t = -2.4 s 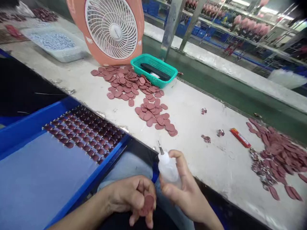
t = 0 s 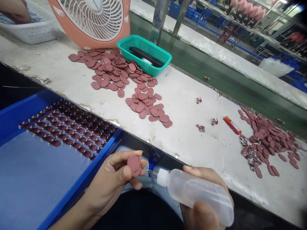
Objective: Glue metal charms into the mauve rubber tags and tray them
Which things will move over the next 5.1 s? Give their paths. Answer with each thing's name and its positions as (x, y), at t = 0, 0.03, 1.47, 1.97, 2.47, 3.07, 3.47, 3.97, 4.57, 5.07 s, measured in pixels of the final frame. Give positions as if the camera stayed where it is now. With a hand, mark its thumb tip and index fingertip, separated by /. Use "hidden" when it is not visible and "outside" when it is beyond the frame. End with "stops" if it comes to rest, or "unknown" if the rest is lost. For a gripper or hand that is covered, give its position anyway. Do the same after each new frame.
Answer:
translucent glue bottle: (196, 193) (197, 194) (177, 133) stops
mauve rubber tag: (134, 165) (134, 165) hidden hidden (149, 160) (141, 182) (140, 184) (140, 182) (137, 178) (136, 178)
small metal charm: (206, 78) (206, 78) (206, 78) (272, 71) hidden (153, 172) (152, 173) (149, 184) (148, 183) (147, 178)

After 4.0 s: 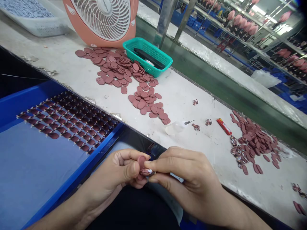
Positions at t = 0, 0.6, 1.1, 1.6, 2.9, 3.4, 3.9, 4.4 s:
mauve rubber tag: (142, 164) (138, 160) (136, 160) (135, 161) (94, 138) (49, 142) (54, 141) hidden
small metal charm: (147, 172) (145, 170) (144, 166) (143, 167) (106, 133) (44, 139) (49, 139) hidden
left hand: (145, 160)/(147, 159) (144, 160)/(144, 161) (139, 157)/(144, 162) (140, 159)/(141, 167) (107, 137)/(107, 142) (49, 139)/(49, 140) (55, 137)/(57, 142) (85, 121)/(80, 112)
right hand: (152, 179)/(146, 181) (148, 174)/(139, 173) (148, 175)/(140, 156) (146, 171)/(140, 166) (110, 149)/(107, 142) (143, 154)/(139, 153) (152, 152)/(148, 150) (178, 140)/(194, 131)

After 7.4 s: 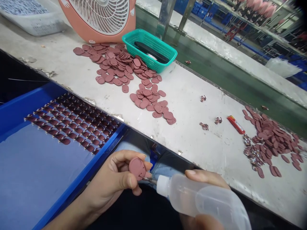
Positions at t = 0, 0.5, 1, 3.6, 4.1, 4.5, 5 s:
translucent glue bottle: (204, 201) (204, 198) (210, 195) (184, 132) stops
mauve rubber tag: (137, 169) (137, 168) (137, 167) (153, 166) (141, 186) (144, 182) (142, 179)
small metal charm: (188, 63) (188, 63) (188, 63) (217, 127) (157, 185) (154, 186) (151, 185)
left hand: (138, 182)/(141, 158) (138, 178)/(140, 157) (138, 177)/(140, 157) (162, 175)/(154, 154) (143, 196)/(148, 178) (146, 187)/(149, 174) (143, 181)/(148, 170)
right hand: (219, 210)/(193, 176) (215, 219)/(191, 173) (211, 222)/(199, 172) (220, 132)/(214, 127) (155, 196)/(156, 186) (154, 194)/(155, 187) (152, 192)/(153, 188)

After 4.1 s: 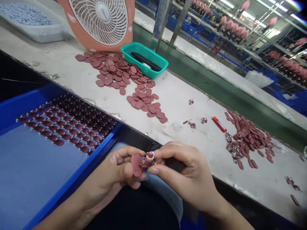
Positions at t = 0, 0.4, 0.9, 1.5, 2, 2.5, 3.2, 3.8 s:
mauve rubber tag: (137, 164) (139, 163) (138, 161) (135, 167) (134, 161) (135, 155) (133, 155) (132, 154)
small metal charm: (149, 158) (147, 160) (145, 159) (139, 172) (135, 163) (137, 156) (136, 157) (134, 156)
left hand: (139, 166)/(143, 161) (141, 163)/(143, 159) (139, 159)/(142, 157) (136, 175)/(140, 160) (133, 171)/(137, 157) (133, 156)/(137, 157) (130, 154)/(137, 156) (129, 153)/(133, 156)
right hand: (148, 170)/(149, 162) (147, 170)/(148, 164) (146, 169)/(146, 165) (144, 180)/(139, 173) (143, 172)/(135, 167) (140, 168)/(138, 159) (141, 163)/(138, 158) (139, 161)/(135, 160)

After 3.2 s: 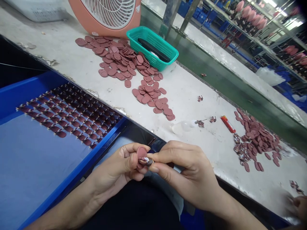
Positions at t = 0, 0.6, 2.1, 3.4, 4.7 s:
translucent glue bottle: (183, 128) (183, 128) (183, 128) (183, 128) (165, 145)
mauve rubber tag: (141, 157) (140, 155) (58, 139) hidden (70, 137)
small metal charm: (146, 161) (145, 159) (51, 136) hidden (66, 133)
left hand: (139, 157)/(144, 157) (138, 156)/(140, 158) (64, 138)/(61, 140) (66, 133)/(66, 151) (155, 160)/(153, 143)
right hand: (151, 167)/(147, 160) (148, 164)/(144, 163) (145, 153)/(142, 154) (177, 150)/(175, 148) (150, 145)/(153, 145)

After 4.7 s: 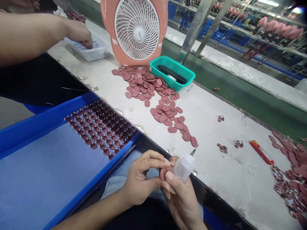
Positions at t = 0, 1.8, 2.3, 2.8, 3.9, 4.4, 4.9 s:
translucent glue bottle: (182, 170) hidden hidden (224, 211) (217, 137) (204, 126) (204, 126)
mauve rubber tag: (166, 174) (158, 170) (157, 170) (157, 169) hidden hidden hidden
left hand: (173, 187)/(171, 168) (158, 170)/(159, 160) stops

